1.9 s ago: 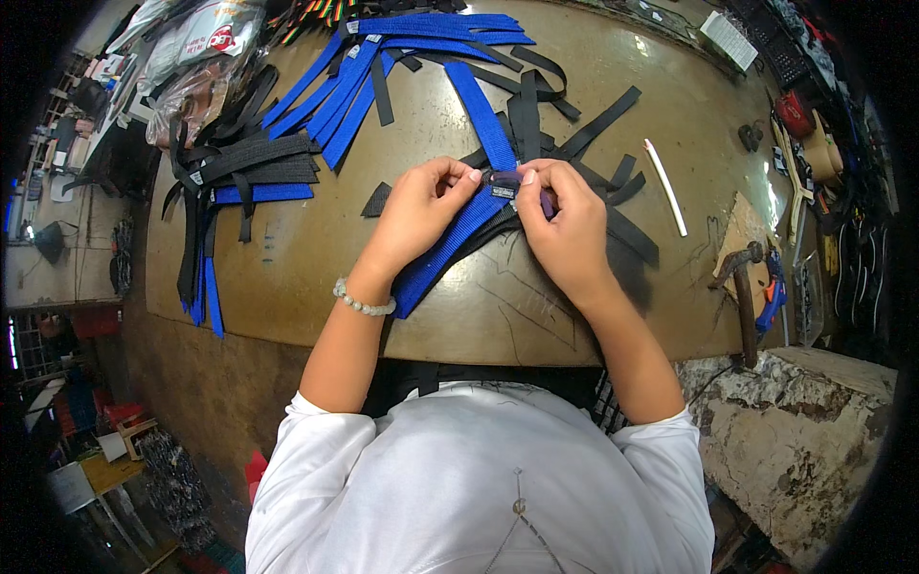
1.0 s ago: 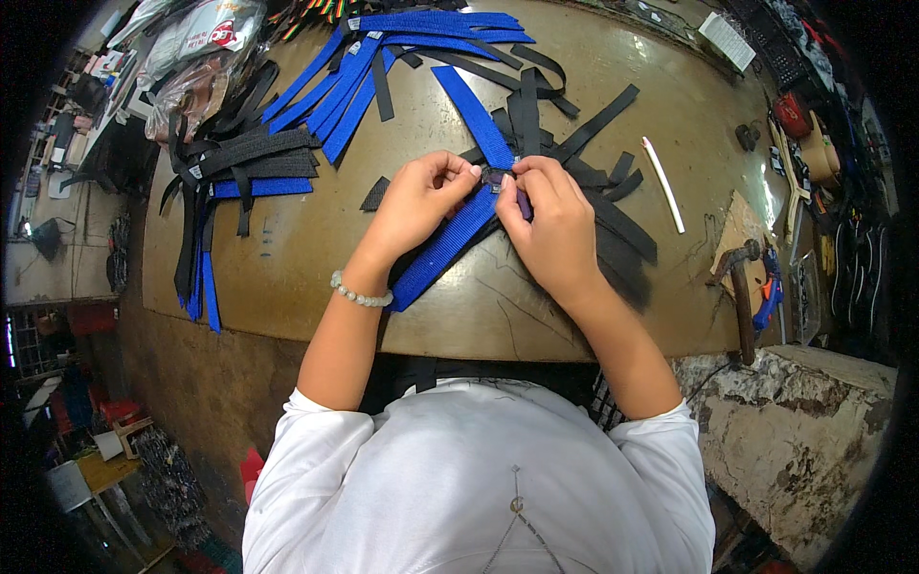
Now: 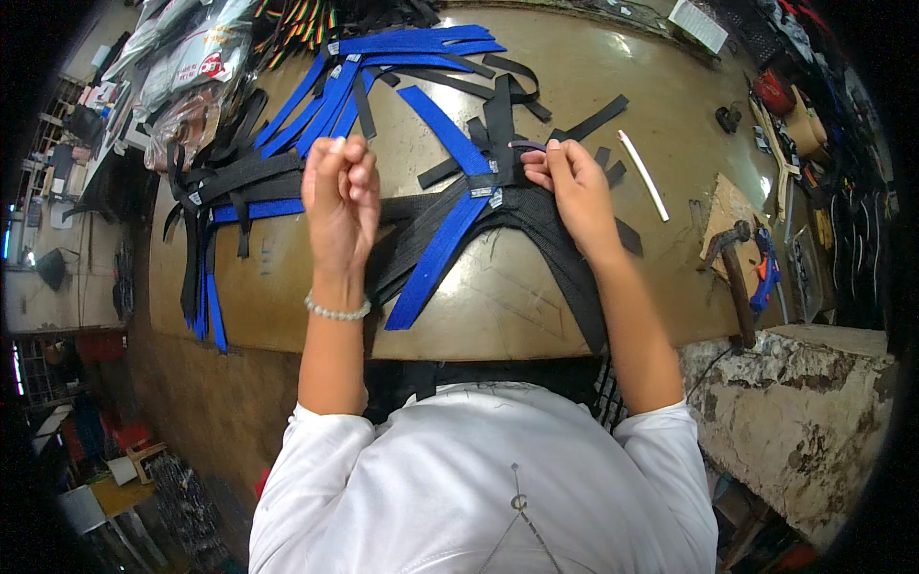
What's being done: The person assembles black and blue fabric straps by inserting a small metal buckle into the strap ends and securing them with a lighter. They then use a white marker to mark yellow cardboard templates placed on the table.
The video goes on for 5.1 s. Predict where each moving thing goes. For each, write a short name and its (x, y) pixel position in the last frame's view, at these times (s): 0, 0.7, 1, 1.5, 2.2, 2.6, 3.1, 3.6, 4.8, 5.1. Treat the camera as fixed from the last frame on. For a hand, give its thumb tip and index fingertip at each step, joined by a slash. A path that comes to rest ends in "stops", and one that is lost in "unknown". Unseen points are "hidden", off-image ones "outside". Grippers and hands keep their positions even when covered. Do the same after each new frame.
purple smoldering incense stick: (534, 145) (516, 169) (514, 174) (539, 133) (524, 158) (543, 150) (732, 237) (764, 242) (527, 186) (522, 185)
blue V-shaped strap assembly: (482, 184) (480, 187) (480, 184) (481, 180) (482, 176) (484, 180) (420, 43) (331, 53) stops
black V-shaped strap assembly: (507, 201) (507, 201) (507, 201) (507, 201) (507, 201) (507, 201) (507, 201) (501, 193) (486, 203) (484, 202)
left hand: (353, 137)/(359, 147) (487, 204)/(479, 201) (484, 203)/(477, 202) (566, 333)/(546, 325) (487, 203)/(483, 194) (523, 239)/(503, 219) (396, 60)/(403, 47) (485, 187)/(469, 156) (455, 176)/(457, 177) (452, 173)/(453, 166)
right hand: (548, 141)/(536, 161) (535, 164)/(538, 174) (531, 173)/(533, 175) (557, 134)/(544, 153) (540, 150)/(539, 169) (565, 140)/(551, 155) (741, 241)/(736, 245) (770, 257)/(770, 251) (527, 189)/(533, 193) (522, 188)/(530, 193)

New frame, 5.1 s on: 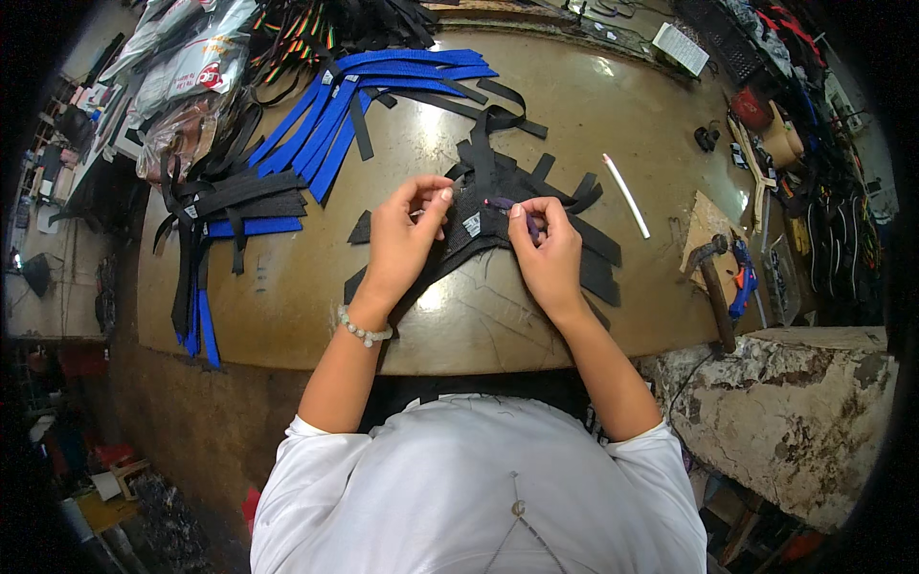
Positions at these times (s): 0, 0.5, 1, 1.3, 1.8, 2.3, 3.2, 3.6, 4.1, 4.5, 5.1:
purple smoldering incense stick: (513, 207) (516, 199) (509, 211) (511, 208) (504, 212) (531, 187) (500, 170) (524, 159) (505, 199) (523, 154) (551, 148)
black V-shaped strap assembly: (478, 224) (485, 223) (479, 226) (480, 225) (479, 229) (483, 224) (472, 217) (481, 212) (473, 210) (479, 208) (469, 207)
left hand: (448, 195)/(447, 188) (482, 212)/(466, 205) (461, 207)/(455, 207) (465, 218)/(457, 214) (458, 207)/(448, 206) (509, 360)/(484, 348) (450, 220)/(439, 204) (483, 210)/(477, 198) (462, 192)/(452, 187) (486, 209)/(478, 202) (466, 187)/(457, 185)
right hand: (513, 210)/(520, 215) (519, 205)/(522, 209) (508, 213)/(519, 214) (510, 215)/(520, 214) (504, 223)/(514, 217) (539, 197)/(535, 198) (509, 173)/(506, 176) (541, 169)/(528, 172) (510, 190)/(511, 194) (533, 166)/(526, 163) (553, 165)/(564, 160)

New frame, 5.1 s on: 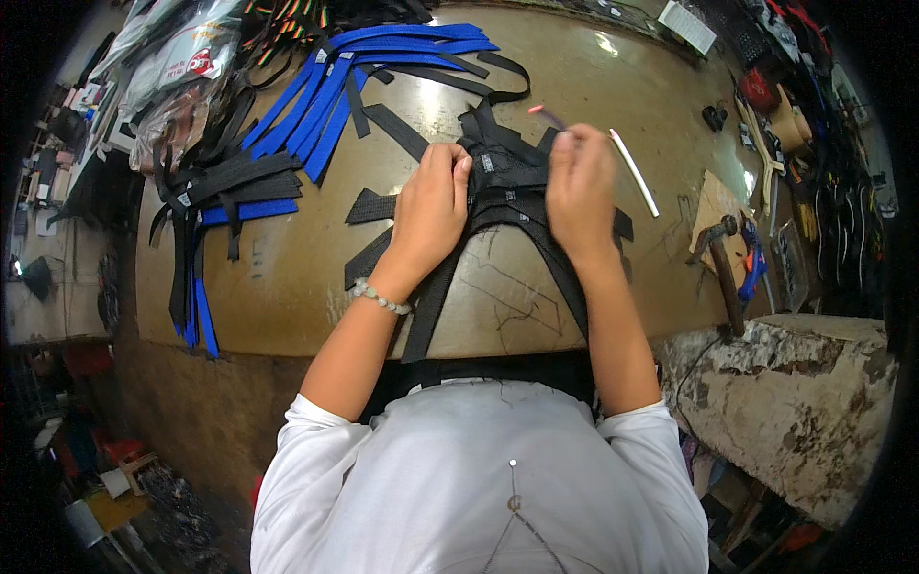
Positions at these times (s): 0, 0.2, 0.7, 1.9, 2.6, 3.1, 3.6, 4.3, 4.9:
purple smoldering incense stick: (556, 122) (548, 129) (498, 177) (497, 164) (499, 157) (494, 161) (483, 186) (669, 146) (523, 162)
left hand: (467, 162)/(458, 161) (470, 166)/(461, 164) (468, 162)/(460, 159) (456, 154)/(456, 158) (451, 197)/(431, 184) (461, 166)/(456, 168) (445, 173)/(435, 182) (456, 198)/(463, 180) (477, 191)/(471, 174)
right hand: (559, 140)/(570, 134) (554, 152)/(561, 147) (501, 186)/(512, 182) (502, 173)/(506, 171) (506, 173)/(509, 169) (497, 168)/(504, 169) (482, 192)/(496, 188) (673, 151)/(654, 142) (535, 165)/(527, 175)

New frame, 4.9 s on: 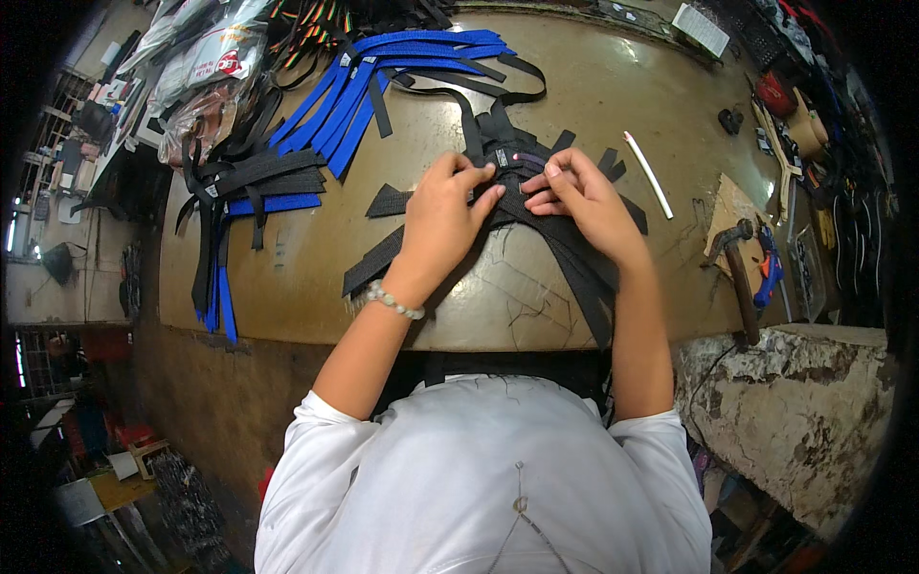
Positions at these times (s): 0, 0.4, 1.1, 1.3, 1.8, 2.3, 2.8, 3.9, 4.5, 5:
purple smoldering incense stick: (537, 162) (516, 191) (505, 195) (501, 199) (542, 149) (555, 159) (593, 135) (597, 137) (708, 146) (744, 246)
black V-shaped strap assembly: (485, 182) (481, 194) (478, 197) (477, 200) (478, 187) (478, 186) (460, 190) (362, 29) stops
black V-shaped strap assembly: (505, 156) (505, 156) (505, 156) (505, 156) (505, 156) (505, 156) (505, 156) (505, 156) (505, 156) (479, 176)
left hand: (493, 190)/(487, 173) (475, 185)/(467, 186) (468, 186)/(466, 190) (469, 185)/(466, 189) (248, 161)/(258, 168) (476, 226)/(464, 194) (462, 218)/(450, 182) (346, 83)/(330, 84) (568, 342)/(585, 317) (458, 208)/(451, 177)
right hand: (548, 165)/(541, 175) (530, 192)/(533, 193) (512, 207)/(521, 201) (511, 207)/(520, 201) (551, 155)/(542, 167) (561, 149)/(550, 163) (604, 140)/(592, 150) (609, 140)/(593, 148) (719, 158)/(701, 149) (744, 238)/(746, 241)

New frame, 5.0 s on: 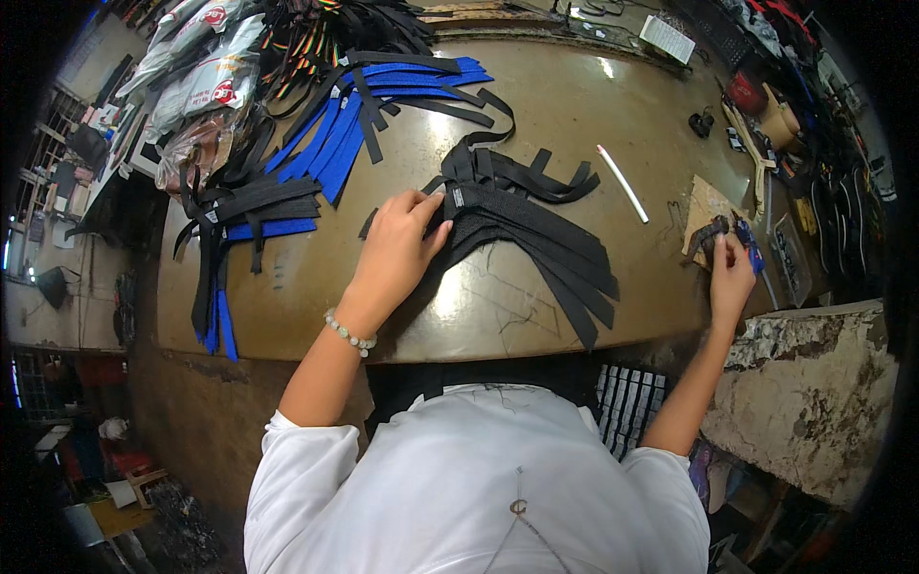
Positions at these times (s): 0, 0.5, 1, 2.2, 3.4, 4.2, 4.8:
purple smoldering incense stick: (722, 241) (515, 170) (499, 194) (646, 151) (516, 199) (547, 160) (565, 155)
black V-shaped strap assembly: (464, 197) (478, 195) (477, 199) (471, 193) (476, 212) (483, 204) (366, 61)
left hand: (445, 227)/(438, 198) (489, 207)/(463, 188) (461, 186)/(454, 193) (451, 206)/(453, 187) (449, 205)/(440, 207) (456, 174)/(481, 155) (374, 95)/(363, 84)
right hand: (721, 234)/(724, 236) (518, 178)/(511, 186) (500, 196)/(507, 201) (649, 143)/(637, 141) (521, 205)/(526, 206) (555, 167)/(550, 170) (570, 162)/(559, 168)

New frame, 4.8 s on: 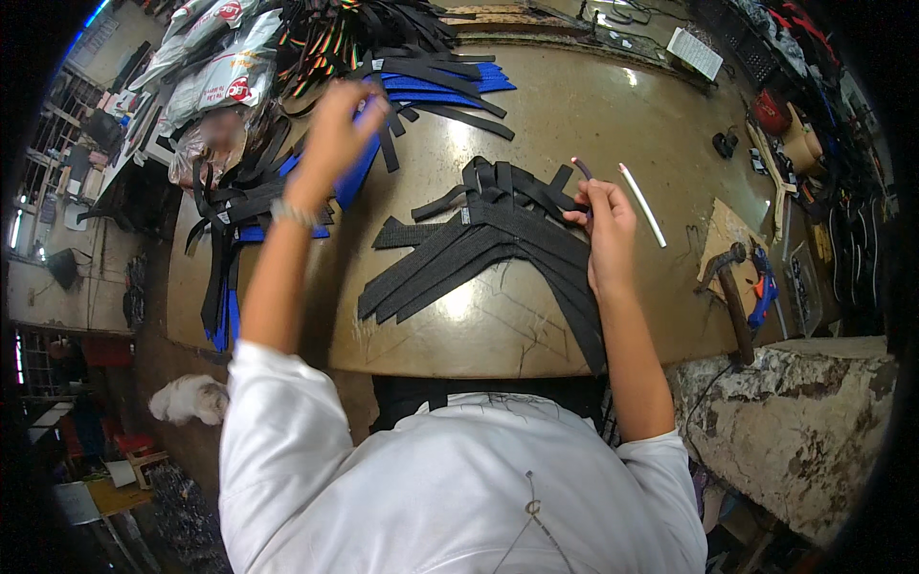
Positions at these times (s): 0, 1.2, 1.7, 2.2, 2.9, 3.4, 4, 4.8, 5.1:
purple smoldering incense stick: (586, 174) (499, 216) (493, 215) (536, 179) (508, 213) (507, 233) (504, 231) (572, 185) (563, 186)
black V-shaped strap assembly: (474, 214) (480, 225) (479, 224) (483, 221) (490, 226) (487, 236) (484, 236) (457, 79) (343, 24)
left hand: (391, 101)/(381, 89) (466, 210)/(461, 216) (458, 204)/(454, 210) (485, 238)/(476, 205) (484, 241)/(472, 235) (468, 235)/(461, 236) (461, 223)/(455, 227) (410, 72)/(419, 46) (305, 56)/(282, 20)
right hand: (591, 181)/(579, 186) (501, 223)/(510, 223) (494, 220)/(506, 221) (546, 189)/(534, 198) (511, 218)/(512, 221) (503, 233)/(511, 233) (496, 234)/(506, 231) (579, 183)/(567, 190) (569, 185)/(557, 192)

